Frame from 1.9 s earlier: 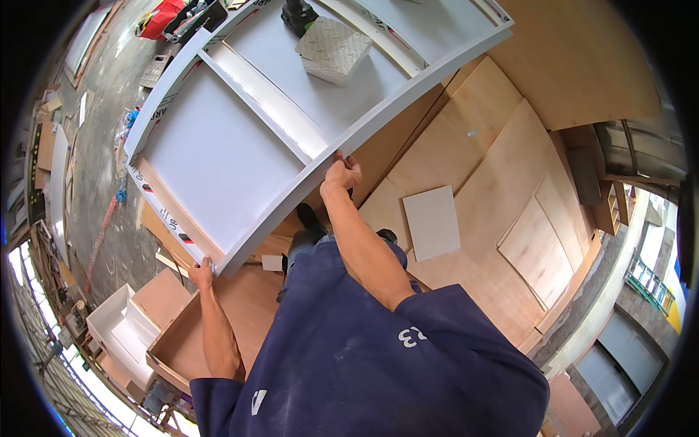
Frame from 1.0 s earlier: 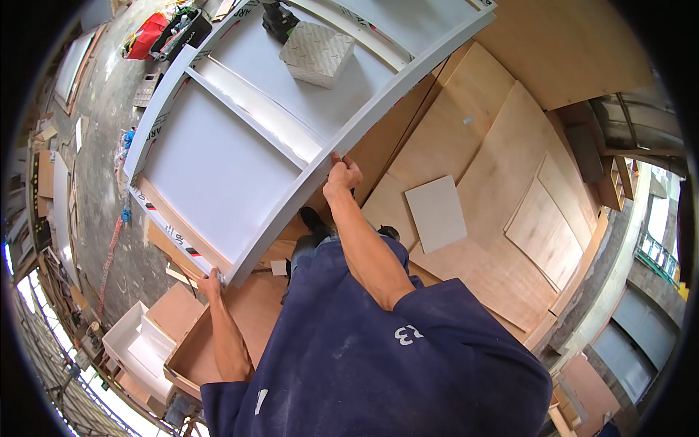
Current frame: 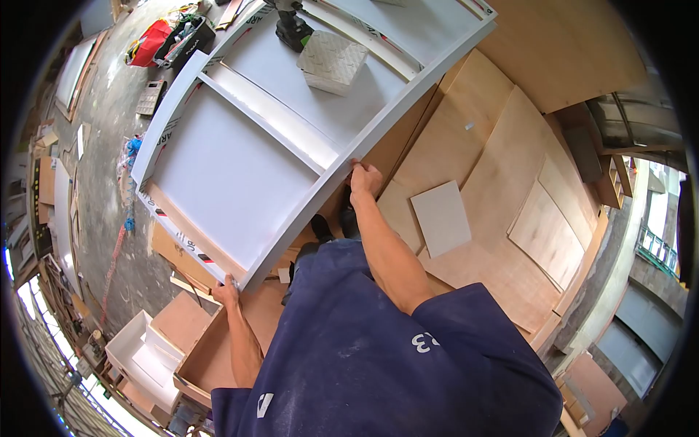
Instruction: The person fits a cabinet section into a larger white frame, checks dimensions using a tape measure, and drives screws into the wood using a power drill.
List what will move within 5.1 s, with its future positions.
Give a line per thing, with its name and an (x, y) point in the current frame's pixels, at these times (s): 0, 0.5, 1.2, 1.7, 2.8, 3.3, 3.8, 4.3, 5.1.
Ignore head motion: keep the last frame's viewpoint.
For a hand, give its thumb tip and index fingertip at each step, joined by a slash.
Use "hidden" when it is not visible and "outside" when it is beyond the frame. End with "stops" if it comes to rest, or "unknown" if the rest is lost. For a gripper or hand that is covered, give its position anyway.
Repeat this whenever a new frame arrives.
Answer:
white cabinet frame with cross rails: (306, 113) (304, 113) (299, 109) (295, 106) (281, 88) (284, 68) (282, 73) (279, 79) (306, 92)
right hand: (353, 161)/(354, 165) (361, 161)/(358, 164) (345, 123)/(345, 119) (298, 161)/(293, 142) (305, 165)/(293, 145) (323, 116)/(319, 100) (327, 69)/(345, 36) (328, 91)/(326, 34) (346, 166)/(357, 163)

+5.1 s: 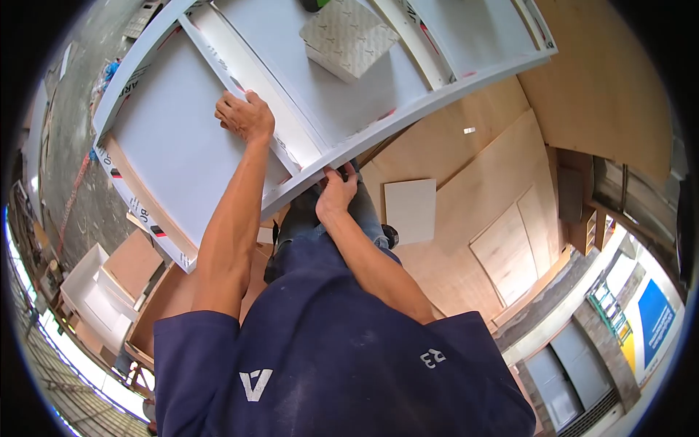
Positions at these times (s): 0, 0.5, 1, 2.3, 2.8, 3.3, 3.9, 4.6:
white cabinet frame with cross rails: (300, 82) (291, 78) (292, 73) (291, 74) (295, 81) (297, 67) (305, 48) (305, 48)
left hand: (251, 92)/(231, 94) (250, 91)/(231, 94) (251, 93)/(232, 96) (270, 96)/(230, 101) (271, 98)/(231, 101) (264, 103)/(233, 101) (214, 225)/(199, 209) (129, 233)/(134, 224)
right hand: (326, 164)/(339, 160) (331, 161)/(336, 162) (332, 160)/(335, 161) (333, 162)/(335, 161) (338, 167)/(337, 164) (334, 163)/(340, 164) (348, 155)/(349, 150) (347, 158)/(347, 152)

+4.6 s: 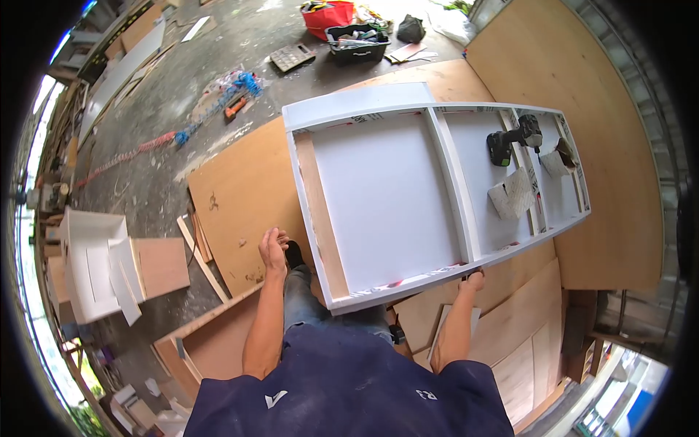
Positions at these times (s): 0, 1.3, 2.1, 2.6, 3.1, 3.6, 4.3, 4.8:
left hand: (275, 226)/(280, 223) (295, 103)/(298, 108) (296, 103)/(299, 105) (309, 161)/(308, 157) (311, 208)/(305, 205) (317, 241)/(298, 237) (313, 248)/(294, 250) (308, 250)/(301, 253)
right hand: (476, 266)/(475, 263) (409, 299)/(408, 297) (405, 295)/(403, 294) (405, 287)/(403, 287) (412, 304)/(407, 303) (441, 352)/(437, 350) (462, 322)/(454, 317) (461, 273)/(452, 268)

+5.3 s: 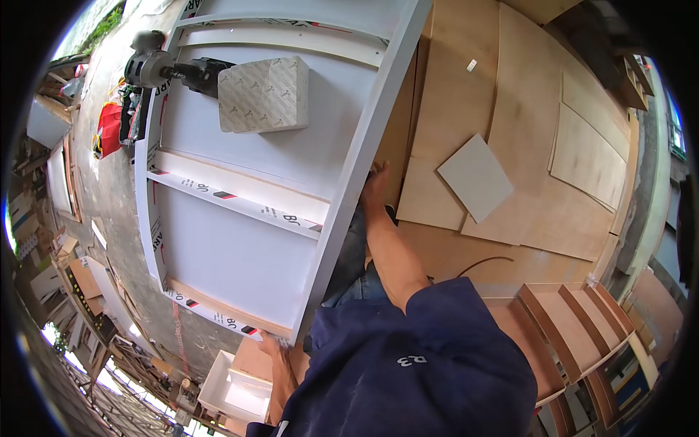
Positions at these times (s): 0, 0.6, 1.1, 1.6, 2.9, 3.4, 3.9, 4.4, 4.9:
white cabinet frame with cross rails: (251, 151) (246, 154) (251, 155) (245, 156) (243, 160) (243, 161) (241, 166) (240, 170) (240, 174)
right hand: (383, 163)/(369, 157) (356, 206)/(358, 201) (351, 198)/(355, 197) (355, 203)/(354, 196) (352, 201)/(352, 194) (354, 199)/(355, 191) (352, 200)/(355, 194) (353, 200)/(356, 192) (359, 197)/(356, 193)

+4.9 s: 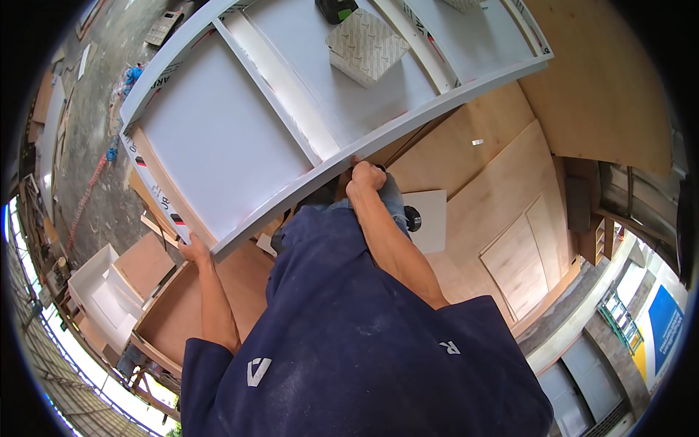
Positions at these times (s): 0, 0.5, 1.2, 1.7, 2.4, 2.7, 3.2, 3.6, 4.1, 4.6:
white cabinet frame with cross rails: (317, 76) (316, 77) (318, 70) (315, 68) (309, 64) stops
black tape measure: (411, 219) (411, 219) (411, 219) (411, 219) (415, 229) (459, 237) (372, 197) (380, 201) (491, 186) (494, 170)
left hand: (192, 231)/(182, 237) (314, 177)/(302, 139) (323, 174)/(322, 145) (337, 166)/(340, 146) (340, 171)/(343, 141) (343, 172)/(351, 151) (345, 177)/(351, 164) (344, 183)/(347, 172) (344, 178)/(351, 152) (340, 177)/(352, 152)
right hand: (360, 162)/(358, 158) (359, 162)/(359, 158) (358, 163)/(361, 158) (357, 163)/(358, 157) (406, 216)/(402, 227) (436, 218)/(440, 224) (343, 189)/(363, 170) (356, 201)/(371, 183) (468, 176)/(478, 172) (468, 157)/(480, 152)

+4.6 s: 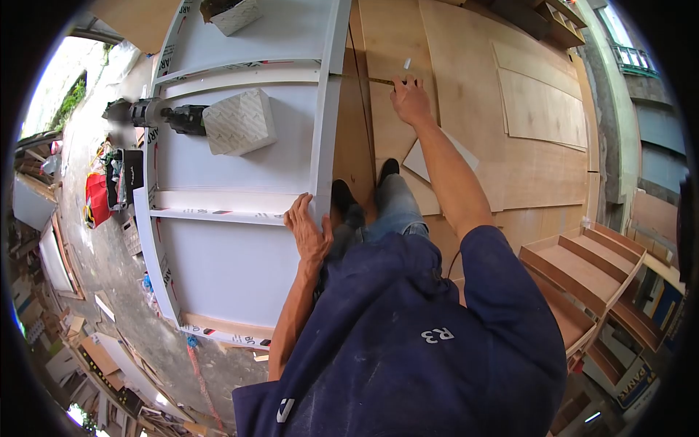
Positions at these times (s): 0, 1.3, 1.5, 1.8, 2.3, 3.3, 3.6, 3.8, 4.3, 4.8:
black tape measure: (405, 85) (400, 81) (399, 83) (397, 159) (379, 213) stops
left hand: (324, 216)/(309, 195) (322, 217)/(307, 196) (321, 220)/(306, 197) (321, 224)/(303, 197) (322, 225)/(305, 199) (330, 219)/(306, 202) (327, 218)/(307, 212) stops
right hand: (393, 93)/(396, 79) (394, 90)/(394, 77) (393, 92)/(395, 78) (394, 159)/(398, 145) (379, 211)/(380, 200) (380, 208)/(382, 196) stops

